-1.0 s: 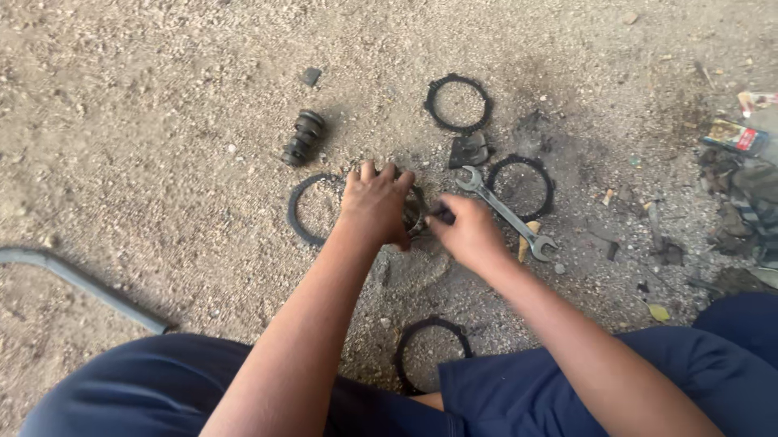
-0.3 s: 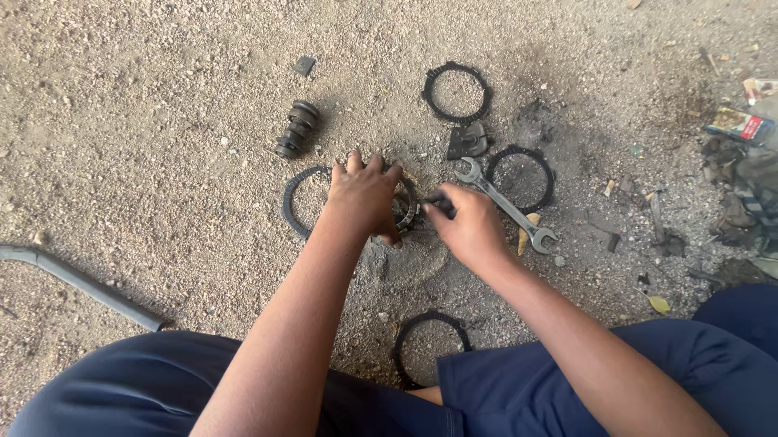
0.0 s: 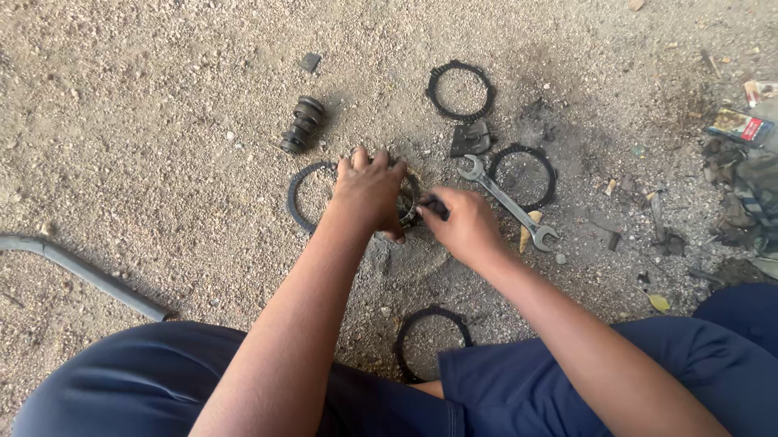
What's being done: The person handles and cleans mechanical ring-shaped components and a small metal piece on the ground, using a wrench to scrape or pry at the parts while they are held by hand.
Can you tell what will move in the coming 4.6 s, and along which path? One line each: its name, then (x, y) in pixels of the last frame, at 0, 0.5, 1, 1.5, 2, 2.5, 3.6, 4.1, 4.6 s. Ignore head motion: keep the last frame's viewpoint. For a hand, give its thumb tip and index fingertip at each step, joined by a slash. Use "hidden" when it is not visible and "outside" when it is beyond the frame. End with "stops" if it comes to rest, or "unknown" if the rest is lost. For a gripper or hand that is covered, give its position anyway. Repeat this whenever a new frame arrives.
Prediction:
small dark metal tool: (435, 208) (426, 219) (432, 203) (426, 217) (434, 203) (426, 210) (430, 213) (420, 187) (413, 205)
left hand: (398, 247)/(400, 170) (395, 241)/(404, 161) (402, 244)/(401, 153) (402, 245)/(398, 155) (405, 246)/(399, 161) (401, 248)/(402, 164) stops
right hand: (421, 211)/(423, 204) (417, 228)/(419, 222) (418, 207)/(423, 206) (417, 215)/(419, 209) (423, 207)/(428, 195) (417, 214)/(424, 206) (419, 212)/(421, 206) (436, 213)/(417, 197) (431, 217)/(417, 210)

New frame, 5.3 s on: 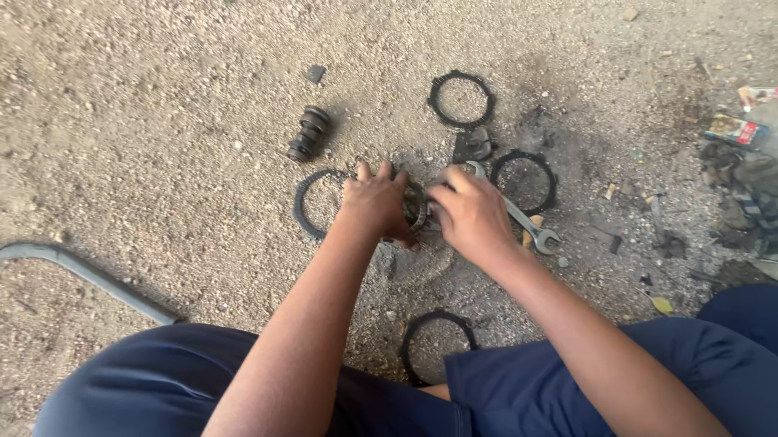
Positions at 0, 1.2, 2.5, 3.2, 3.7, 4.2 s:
small dark metal tool: (432, 209) (422, 222) hidden (421, 221) (453, 199) (474, 271)
right hand: (435, 207)/(431, 196) (420, 235)/(417, 219) (430, 232)/(418, 225) (426, 229)/(423, 217) (441, 198)/(447, 186) (532, 243)/(552, 227)

